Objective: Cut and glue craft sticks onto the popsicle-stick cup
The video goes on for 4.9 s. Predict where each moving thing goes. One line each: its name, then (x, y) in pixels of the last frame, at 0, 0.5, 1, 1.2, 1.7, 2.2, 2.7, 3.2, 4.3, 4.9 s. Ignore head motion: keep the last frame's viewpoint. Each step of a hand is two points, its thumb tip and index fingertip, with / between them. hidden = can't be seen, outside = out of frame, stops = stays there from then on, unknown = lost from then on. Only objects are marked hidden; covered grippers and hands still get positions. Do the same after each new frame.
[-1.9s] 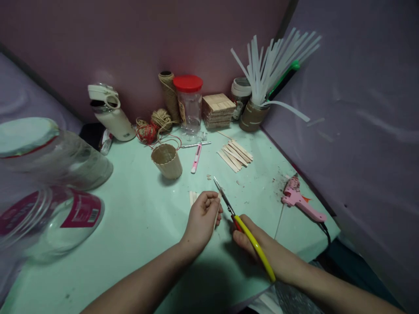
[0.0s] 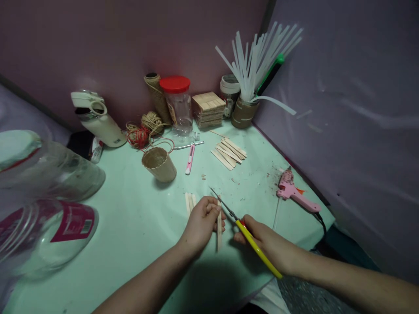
scissors with yellow and red handles: (238, 223) (238, 223) (238, 222) (240, 217) (237, 210) (243, 188) (247, 183) (248, 183) (249, 186) (237, 189)
wooden craft stick: (219, 229) (219, 229) (219, 227) (218, 225) (216, 221) (205, 201) (202, 201) (164, 196) (158, 208) (158, 208)
wooden craft stick: hidden hidden hidden hidden hidden hidden hidden (188, 217) (184, 198) (222, 209)
left hand: (223, 204)/(220, 207) (223, 204)/(220, 206) (223, 204)/(220, 206) (222, 203)/(218, 204) (219, 200)/(217, 200) (210, 193)/(207, 186) (204, 194)/(200, 186) (162, 201)/(167, 194) (181, 206)/(183, 211) (237, 198)/(234, 196)
right hand: (232, 233)/(245, 235) (232, 233)/(245, 238) (232, 233)/(245, 239) (231, 223)/(247, 232) (227, 217)/(240, 224) (230, 194)/(237, 201) (233, 188)/(239, 194) (233, 189)/(240, 195) (234, 193)/(239, 198) (234, 204)/(236, 197)

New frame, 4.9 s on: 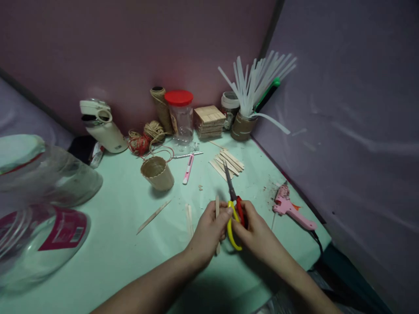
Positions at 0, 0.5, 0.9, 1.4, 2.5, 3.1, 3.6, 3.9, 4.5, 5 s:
scissors with yellow and red handles: (234, 202) (216, 212) (220, 220) (220, 221) (214, 218) (239, 219) (230, 241) (230, 240) (233, 243) (234, 246)
wooden craft stick: (217, 222) (206, 218) (211, 227) (212, 228) (206, 228) (208, 235) (210, 237) (212, 240) (214, 245) (216, 250)
left hand: (233, 212)/(230, 210) (221, 225)/(221, 219) (226, 237)/(224, 231) (224, 237)/(225, 232) (223, 231)/(221, 226) (208, 214)/(217, 211) (212, 214)/(213, 218) (217, 217)/(216, 222) (219, 220)/(218, 226) (222, 221)/(219, 227)
right hand: (230, 218)/(232, 210) (256, 151)/(254, 154) (244, 138)/(248, 136) (244, 139)/(249, 136) (232, 245)/(225, 228) (230, 241)/(236, 224) (226, 266)/(230, 241) (225, 266)/(231, 244) (228, 255)/(237, 257) (233, 255)/(241, 262)

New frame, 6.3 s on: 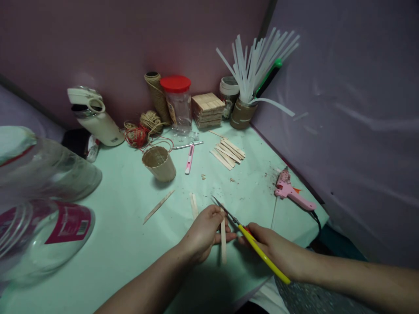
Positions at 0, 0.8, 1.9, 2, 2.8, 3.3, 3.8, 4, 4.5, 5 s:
scissors with yellow and red handles: (242, 229) (242, 228) (245, 226) (246, 224) (291, 212) (265, 179) (247, 178) (248, 179) (249, 181) (253, 178)
wooden craft stick: (223, 237) (223, 237) (225, 240) (225, 239) (247, 181) (222, 202) (207, 201) (208, 202) (209, 204) (209, 176)
small craft stick offcut: (232, 180) (232, 180) (232, 180) (232, 180) (233, 187) (234, 191) (221, 190) (222, 191) (225, 193) (229, 186)
left hand: (225, 213)/(226, 216) (225, 213)/(227, 215) (232, 214)/(230, 219) (231, 214)/(230, 220) (246, 185)/(245, 187) (241, 185)/(234, 189) (226, 189)/(216, 185) (227, 190)/(217, 188) (228, 193)/(217, 189) (218, 185)/(217, 183)
right hand: (238, 238)/(249, 245) (239, 239)/(249, 246) (239, 235)/(254, 242) (239, 233)/(253, 239) (279, 217)/(280, 229) (246, 191)/(251, 186) (226, 192)/(235, 186) (226, 193)/(237, 188) (227, 193)/(239, 189) (232, 188)/(241, 186)

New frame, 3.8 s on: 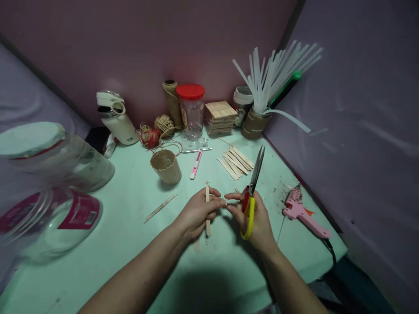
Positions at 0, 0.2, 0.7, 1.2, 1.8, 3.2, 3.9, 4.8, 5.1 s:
scissors with yellow and red handles: (252, 192) (252, 193) (253, 195) (258, 192) (269, 192) (249, 194) (278, 195) (240, 229) (236, 230)
wooden craft stick: (208, 210) (209, 211) (209, 213) (213, 184) (219, 179) (216, 237) (235, 200) (211, 218) (212, 224)
small craft stick offcut: (223, 201) (225, 202) (227, 204) (232, 197) (237, 190) stops
left hand: (228, 200)/(219, 194) (229, 202)/(219, 197) (230, 205)/(219, 199) (221, 194)/(221, 192) (225, 188)/(226, 188) (229, 212)/(236, 226) (229, 215)/(227, 199) (215, 200)/(219, 210) (219, 204)/(219, 215)
right hand: (228, 204)/(239, 199) (228, 205)/(240, 201) (228, 204)/(242, 202) (235, 200)/(245, 199) (245, 197)/(250, 197) (231, 204)/(241, 204) (255, 192)/(265, 200) (232, 259)/(238, 234) (230, 264)/(233, 230)

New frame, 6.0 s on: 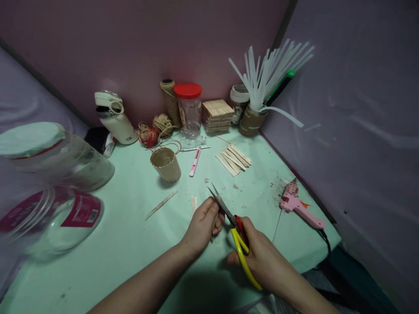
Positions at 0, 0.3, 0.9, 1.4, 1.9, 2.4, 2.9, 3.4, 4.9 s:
scissors with yellow and red handles: (235, 226) (237, 229) (237, 231) (238, 229) (239, 228) (240, 228) (239, 228) (236, 228) (257, 187)
wooden craft stick: (215, 221) (216, 225) (217, 233) (217, 233) (218, 233) (219, 233) (219, 237) (217, 238) (183, 197)
left hand: (222, 200)/(223, 210) (221, 203)/(223, 213) (224, 207)/(224, 217) (223, 209)/(224, 216) (224, 211)/(226, 216) (225, 211)/(227, 215) (226, 214)/(227, 219) (226, 216)/(227, 219) (185, 195)/(186, 200)
right hand: (230, 256)/(235, 230) (230, 244)/(241, 240) (230, 240)/(242, 243) (227, 238)/(240, 244) (228, 237)/(239, 243) (231, 237)/(241, 249) (230, 236)/(242, 246) (227, 235)/(238, 247) (251, 186)/(246, 199)

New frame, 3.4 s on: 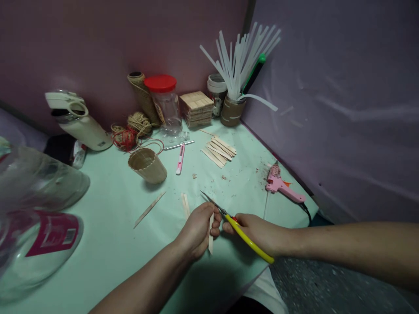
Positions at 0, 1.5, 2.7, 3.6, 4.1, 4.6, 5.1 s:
scissors with yellow and red handles: (228, 218) (243, 175) (235, 180) (235, 186) (234, 218) (232, 222) (232, 223)
wooden craft stick: (211, 232) (171, 197) (155, 204) (148, 209) stops
wooden craft stick: (185, 206) (185, 206) (185, 206) (183, 208) (203, 211) (209, 219) (209, 223)
left hand: (218, 208)/(219, 212) (173, 195)/(175, 200) (164, 204)/(165, 206) (184, 201)/(184, 209) (208, 204)/(206, 204) (214, 201)/(214, 208) (215, 204)/(216, 209)
right hand: (220, 227)/(233, 236) (237, 175)/(234, 189) (227, 182)/(230, 196) (225, 190)/(227, 200) (226, 234)/(234, 226) (229, 242)/(232, 225) (230, 246)/(232, 226)

